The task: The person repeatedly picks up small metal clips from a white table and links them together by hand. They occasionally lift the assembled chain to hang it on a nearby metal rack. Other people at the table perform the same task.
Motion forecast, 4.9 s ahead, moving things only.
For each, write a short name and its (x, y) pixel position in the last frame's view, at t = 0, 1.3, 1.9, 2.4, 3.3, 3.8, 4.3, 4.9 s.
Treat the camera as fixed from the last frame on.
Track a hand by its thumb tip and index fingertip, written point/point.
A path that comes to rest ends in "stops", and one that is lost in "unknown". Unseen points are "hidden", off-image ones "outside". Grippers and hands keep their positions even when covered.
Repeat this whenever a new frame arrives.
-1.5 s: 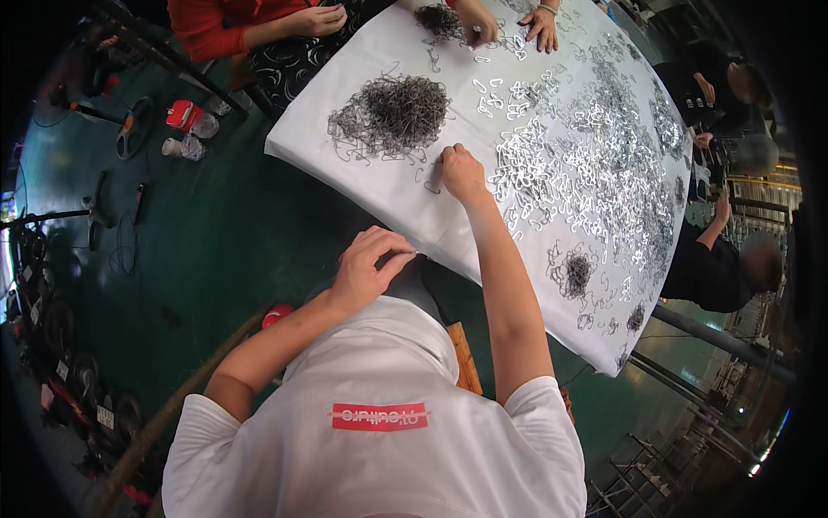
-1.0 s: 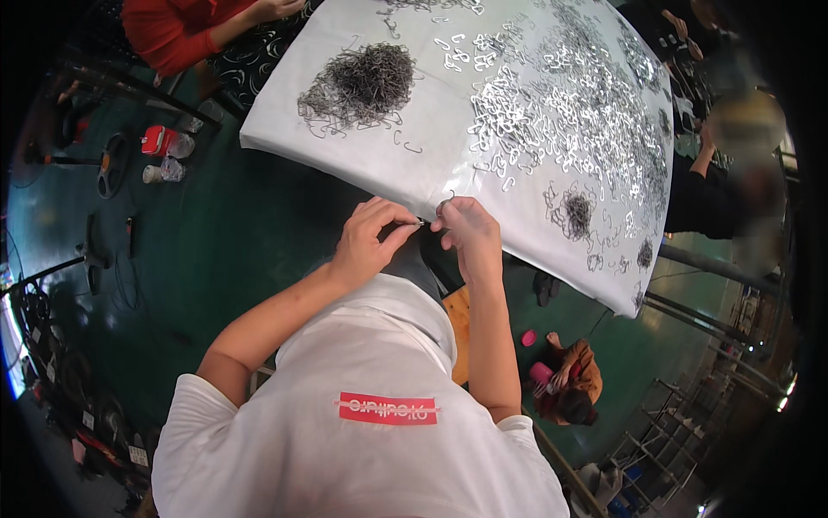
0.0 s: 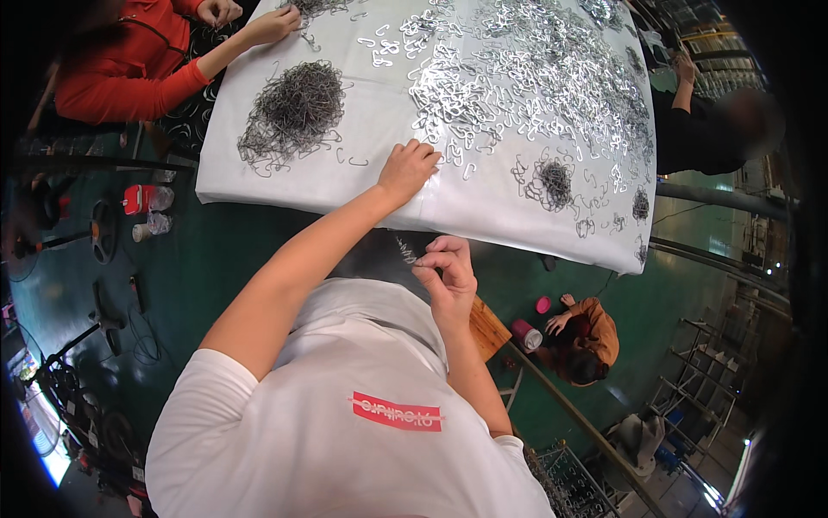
long chain of metal clips and hooks: (408, 253) (328, 237) (315, 240) (368, 241) (434, 239) (414, 238) (365, 238) (299, 252)
dark wire hook: hidden hidden (333, 135) (372, 230) hidden hidden hidden hidden
shiny silver clip: hidden hidden hidden hidden hidden (455, 169) (354, 222) hidden
left hand: (431, 168)/(436, 161) (311, 246)/(308, 237) (311, 244)/(306, 238) (353, 244)/(354, 236) (458, 179)/(467, 166) (450, 175)/(452, 171) (348, 229)/(352, 216) (295, 260)/(290, 249)
right hand: (411, 269)/(419, 266) (338, 239)/(336, 225) (331, 151)/(335, 148) (376, 231)/(375, 229) (437, 250)/(442, 247) (425, 251)/(425, 248) (373, 244)/(371, 238) (316, 190)/(320, 186)

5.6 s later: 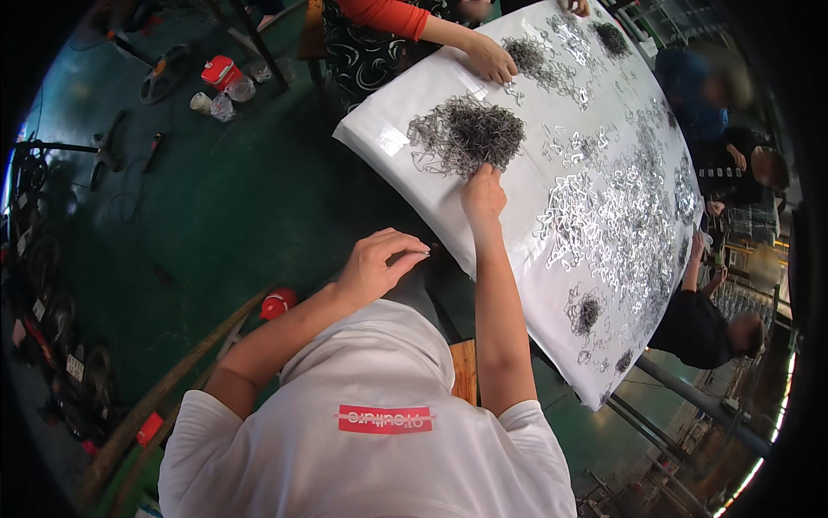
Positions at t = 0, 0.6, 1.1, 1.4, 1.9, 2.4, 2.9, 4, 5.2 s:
long chain of metal clips and hooks: (428, 251) (469, 271) (507, 296) (514, 304) (509, 302) (480, 284) (460, 271) (430, 254) (447, 261)
dark wire hook: (492, 167) (504, 257) (519, 298) hidden hidden hidden hidden hidden hidden
shiny silver clip: hidden hidden hidden hidden (521, 230) (490, 266) (464, 268) hidden hidden
left hand: (421, 256)/(424, 247) (459, 271)/(465, 263) (500, 297)/(508, 291) (524, 240)/(525, 233) (518, 233)/(521, 228) (490, 260)/(496, 245) (453, 274)/(460, 266) (421, 257)/(427, 248) (437, 264)/(444, 256)
right hand: (474, 178)/(479, 174) (501, 265)/(496, 264) (519, 302)/(521, 303) (514, 314)/(519, 314) (508, 311)/(513, 310) (480, 293)/(486, 291) (460, 267)/(464, 261) (440, 162)/(441, 160) (477, 201)/(477, 199)

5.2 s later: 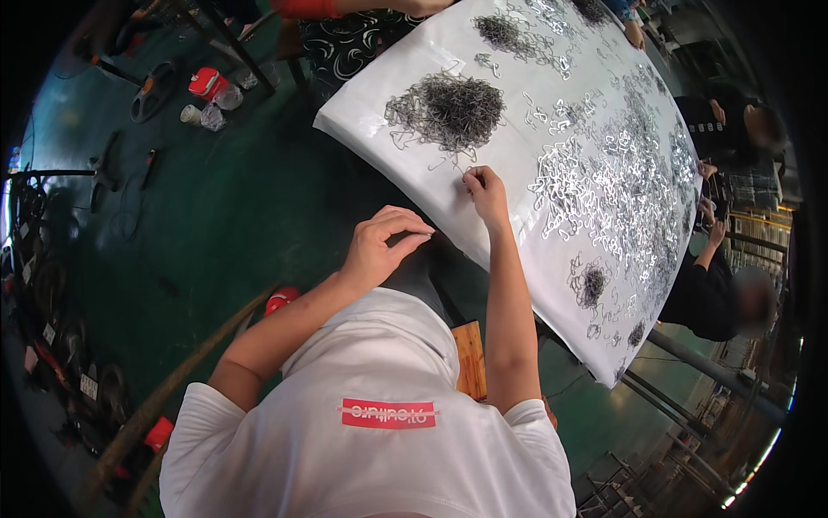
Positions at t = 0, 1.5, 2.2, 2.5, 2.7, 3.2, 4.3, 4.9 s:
long chain of metal clips and hooks: (432, 233) (488, 267) (475, 261) (464, 252) (458, 248) (430, 236) (480, 261) (496, 266)
shiny silver clip: hidden hidden (511, 207) (477, 229) (469, 237) hidden hidden hidden
left hand: (422, 237)/(428, 228) (527, 205)/(526, 194) (506, 206)/(509, 198) (472, 232)/(474, 226) (459, 239)/(464, 232) (420, 239)/(426, 231) (469, 262)/(476, 255) (527, 186)/(538, 188)
right hand: (464, 176)/(465, 174) (490, 282)/(496, 281) (474, 273)/(479, 271) (468, 259)/(475, 258) (456, 253)/(463, 251) (447, 186)/(450, 178) (490, 258)/(491, 257) (500, 281)/(503, 280)

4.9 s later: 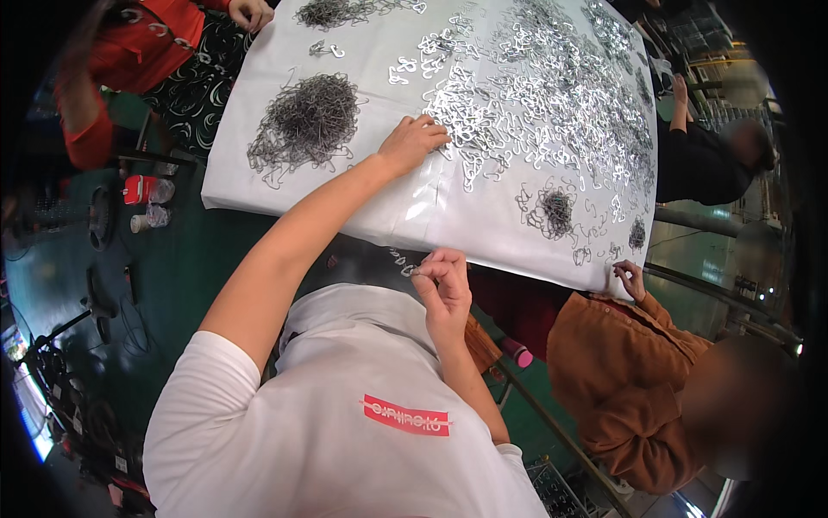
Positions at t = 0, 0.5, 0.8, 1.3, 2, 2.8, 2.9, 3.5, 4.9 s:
long chain of metal clips and hooks: (402, 263) (399, 256) (394, 253) (367, 254) (272, 293) (222, 294) (223, 295) (236, 301) (254, 307)
shiny silver clip: hidden (426, 141) (404, 202) (363, 251) hidden hidden hidden hidden hidden
left hand: (431, 145)/(444, 140) (420, 147)/(419, 141) (397, 206)/(396, 202) (352, 260)/(351, 250) (264, 299)/(258, 294) (228, 316)/(216, 316) (227, 314)/(216, 315) (237, 319)/(228, 320) (254, 323)/(244, 325)
right hand: (413, 276)/(416, 273) (407, 265)/(409, 261) (398, 258)/(402, 254) (363, 261)/(368, 256) (306, 242)/(309, 214) (302, 139)/(291, 132) (297, 141)/(287, 136) (301, 141)/(288, 143) (280, 156)/(280, 150)

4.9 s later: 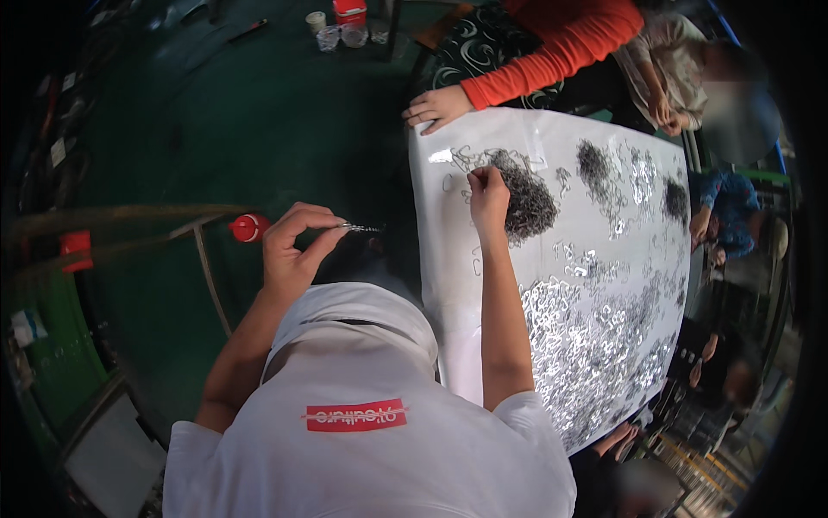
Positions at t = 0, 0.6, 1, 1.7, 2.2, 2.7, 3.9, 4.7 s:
long chain of metal clips and hooks: (361, 228) (315, 224) (230, 217) (106, 288) (55, 400) (40, 401) (41, 388) (57, 389)
dark wire hook: (468, 174) (295, 218) (207, 223) (94, 281) (26, 339) hidden hidden hidden
left hand: (340, 231)/(338, 223) (292, 232)/(284, 228) (216, 240)/(208, 242) (116, 295)/(108, 295) (117, 358)/(111, 356) (149, 382)/(147, 380) (161, 386)/(159, 384) (174, 376)/(173, 374)
right hand: (468, 177)/(473, 174) (298, 216)/(298, 211) (210, 225)/(212, 223) (94, 280)/(94, 277) (21, 340)/(22, 336) unknown

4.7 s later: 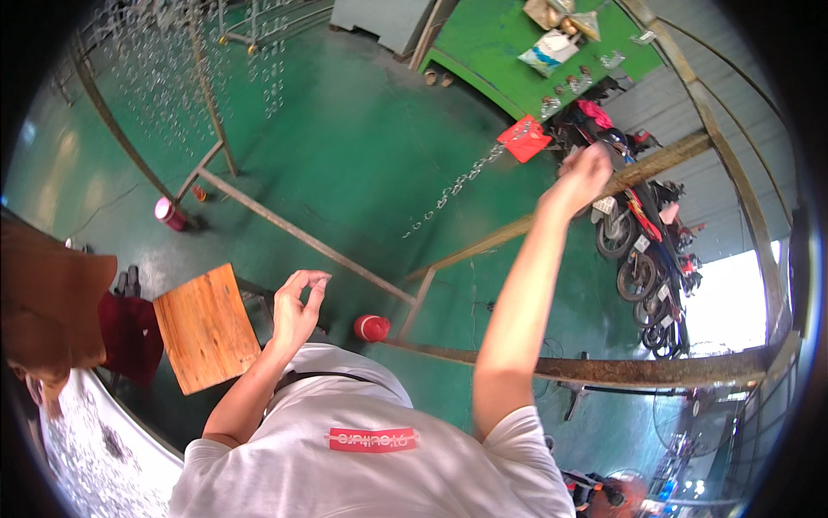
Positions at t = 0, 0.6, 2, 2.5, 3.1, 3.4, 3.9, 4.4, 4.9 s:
short chain of metal clips: hidden hidden (432, 287) (400, 390) outside outside outside outside outside
left hand: (321, 282)/(324, 277) (284, 339)/(286, 335) (402, 299)/(412, 285) (425, 395)/(430, 390) outside outside (206, 517)/outside outside outside
right hand: (586, 146)/(587, 146) (427, 203)/(436, 197) (443, 286)/(444, 283) (418, 389)/(425, 386) outside outside outside outside outside

